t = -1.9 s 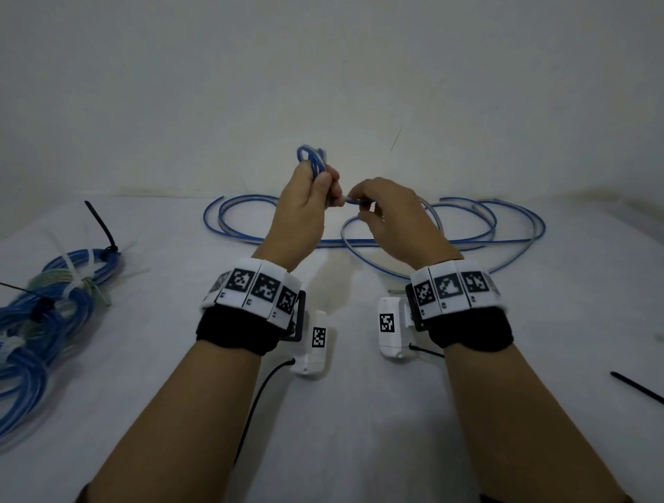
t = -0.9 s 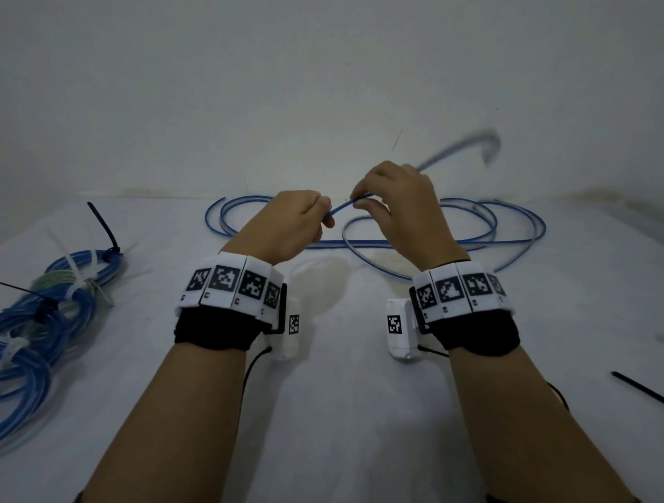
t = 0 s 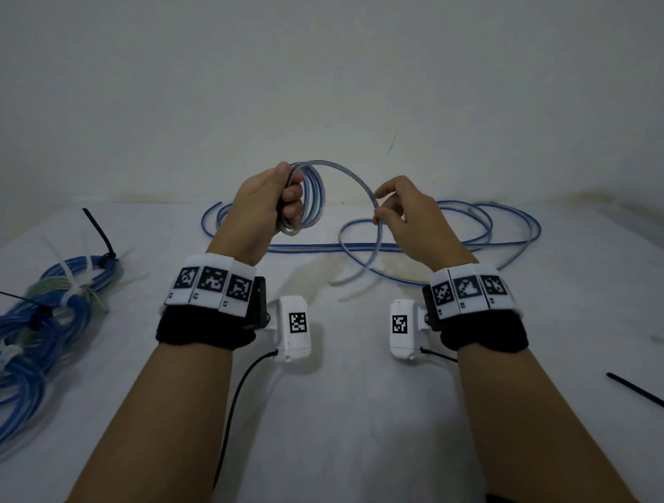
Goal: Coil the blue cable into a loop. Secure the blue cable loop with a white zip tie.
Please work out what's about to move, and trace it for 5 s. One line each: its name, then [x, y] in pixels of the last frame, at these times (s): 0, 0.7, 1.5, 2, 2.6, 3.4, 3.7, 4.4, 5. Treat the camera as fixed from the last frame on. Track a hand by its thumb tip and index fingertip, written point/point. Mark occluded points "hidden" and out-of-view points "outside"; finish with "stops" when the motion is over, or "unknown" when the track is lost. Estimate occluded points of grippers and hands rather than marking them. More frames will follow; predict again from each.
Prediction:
blue cable: [308, 196] [305, 188] [375, 183] [537, 277] outside outside outside outside [610, 293]
left hand: [285, 162]/[301, 180] [291, 158]/[302, 167] [354, 144]/[371, 175] [551, 193]/[564, 241] outside outside outside outside [607, 234]/[617, 272]
right hand: [380, 206]/[378, 198] [334, 232]/[330, 236] [374, 212]/[385, 210] [565, 218]/[561, 219] outside outside outside outside outside

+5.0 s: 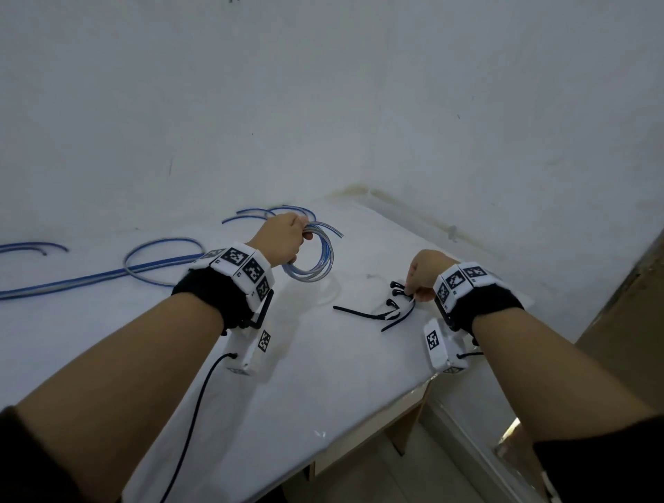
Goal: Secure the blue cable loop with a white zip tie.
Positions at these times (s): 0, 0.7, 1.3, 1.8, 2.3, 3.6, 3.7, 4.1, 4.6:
blue cable: [310, 253] [238, 238] [53, 253] outside outside [56, 257] [60, 257] [58, 257] [69, 254]
white zip tie: [399, 309] [283, 203] [64, 220] [4, 213] outside [65, 227] [69, 227] [72, 232] [81, 238]
left hand: [299, 214]/[308, 238] [215, 198]/[229, 223] [10, 214]/[37, 235] outside outside [40, 221]/[52, 214] [42, 222]/[55, 215] [44, 226]/[60, 222] [56, 228]/[74, 231]
right hand: [404, 294]/[413, 293] [282, 226]/[271, 220] [57, 238]/[59, 227] outside outside [68, 219]/[68, 222] [69, 218]/[69, 223] [76, 222]/[73, 225] [83, 222]/[78, 220]

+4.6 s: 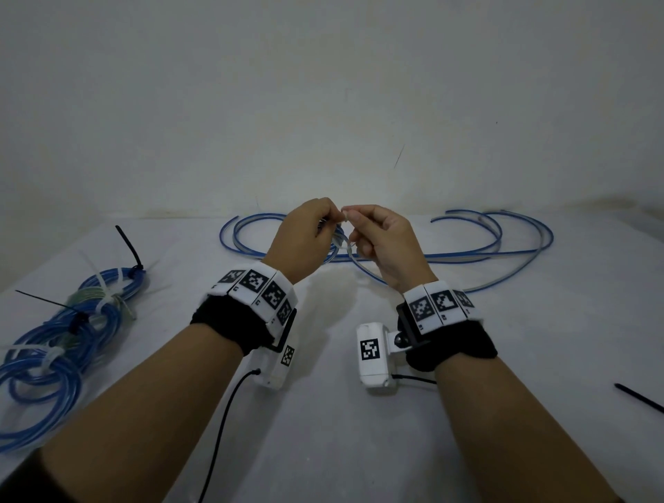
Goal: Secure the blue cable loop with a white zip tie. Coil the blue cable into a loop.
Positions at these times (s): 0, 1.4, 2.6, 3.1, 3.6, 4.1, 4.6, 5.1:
blue cable: [332, 242] [321, 266] [193, 255] [186, 287] [195, 297] [180, 296] stops
white zip tie: [343, 228] [339, 232] [187, 230] [176, 270] [188, 282] [192, 282] stops
blue cable: [369, 274] [369, 274] [369, 274] [369, 274] [369, 274] [369, 274] [381, 251] [359, 173]
left hand: [328, 216]/[339, 221] [323, 224]/[328, 233] [177, 238]/[185, 222] unknown
right hand: [350, 214]/[345, 210] [349, 218]/[343, 217] [197, 234]/[191, 238] [184, 268]/[190, 263] [208, 272]/[215, 275] [357, 269]/[367, 265] [402, 272]/[398, 269] [384, 179]/[391, 185]

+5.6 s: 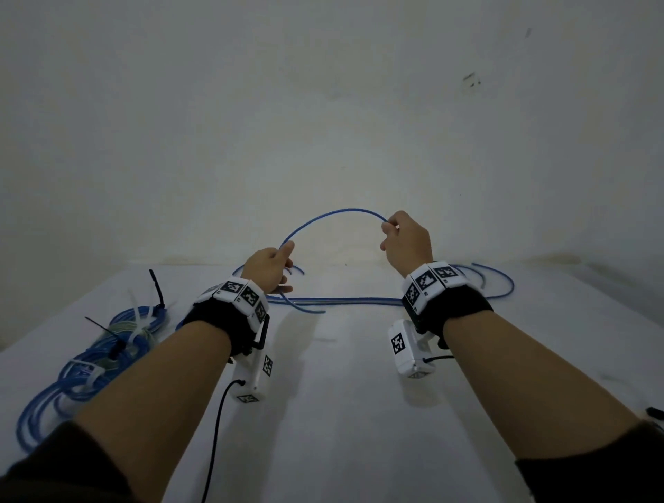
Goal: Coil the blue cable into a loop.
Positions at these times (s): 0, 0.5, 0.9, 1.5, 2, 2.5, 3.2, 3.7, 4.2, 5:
blue cable: [342, 211] [325, 216] [308, 210] [295, 221] [295, 219] [295, 252] [289, 247] [274, 238] [278, 230] [308, 259]
left hand: [291, 240]/[291, 265] [265, 232]/[264, 259] [253, 224]/[258, 228] [253, 227]/[245, 240] [249, 218]/[257, 225] [279, 239]/[287, 255] [275, 225]/[272, 257] [244, 215]/[249, 241] [270, 214]/[280, 218] [306, 247]/[308, 271]
right hand: [387, 223]/[385, 232] [386, 229]/[383, 239] [370, 243]/[365, 256] [343, 254]/[351, 260] [349, 253]/[345, 257] [302, 251]/[303, 250] [305, 228]/[299, 243] [331, 244]/[330, 249] [323, 264]/[315, 261] [317, 247]/[316, 250]

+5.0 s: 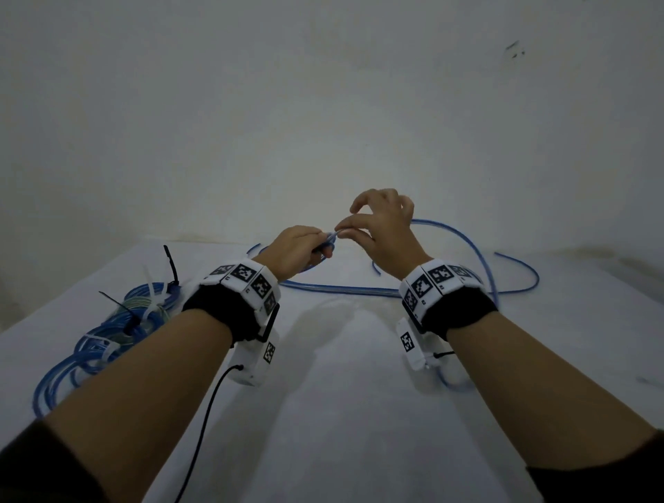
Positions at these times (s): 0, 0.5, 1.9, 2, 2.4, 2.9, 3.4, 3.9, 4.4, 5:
blue cable: [328, 242] [338, 241] [320, 220] [328, 233] [330, 248] [322, 254] [310, 225] [313, 235] [327, 237] [360, 270]
left hand: [328, 228]/[329, 254] [326, 211]/[326, 235] [326, 223]/[322, 237] [326, 226]/[323, 240] [334, 247]/[323, 267] [319, 227]/[316, 250] [296, 210]/[309, 214] [269, 196]/[314, 215] [318, 215]/[331, 226] [357, 230]/[360, 263]
right hand: [340, 229]/[337, 232] [366, 233]/[360, 233] [345, 233]/[336, 237] [341, 243]/[340, 236] [349, 251]/[354, 251] [358, 244]/[356, 247] [368, 266]/[363, 254] [342, 274]/[334, 274] [333, 267]/[330, 273] [375, 249]/[365, 236]

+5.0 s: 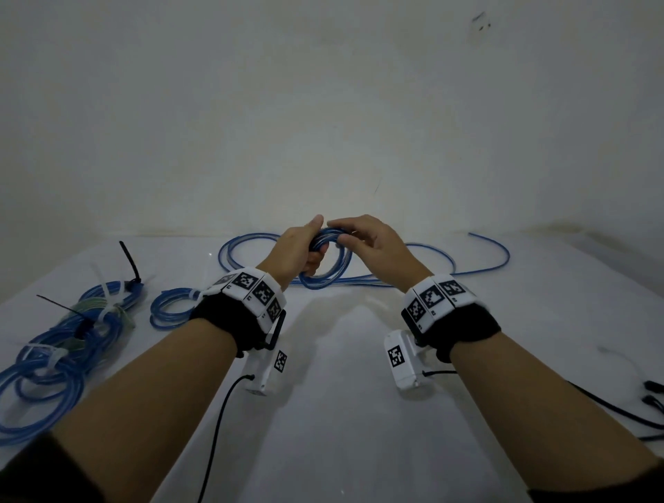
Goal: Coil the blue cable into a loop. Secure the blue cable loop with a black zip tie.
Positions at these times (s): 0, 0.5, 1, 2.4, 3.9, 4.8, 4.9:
blue cable: [326, 257] [418, 267] [538, 310] [484, 277] [333, 233] [338, 254] [338, 254]
black zip tie: [654, 388] [654, 388] hidden [589, 250] [362, 214] stops
left hand: [320, 215]/[324, 250] [404, 227]/[414, 245] [527, 264]/[533, 292] [469, 239]/[479, 261] [316, 205]/[326, 221] [325, 217]/[331, 242] [326, 218]/[331, 242]
right hand: [340, 235]/[330, 221] [426, 234]/[414, 231] [554, 268]/[535, 279] [555, 283]/[547, 281] [356, 226]/[350, 226] [351, 229]/[346, 230] [350, 230]/[344, 229]

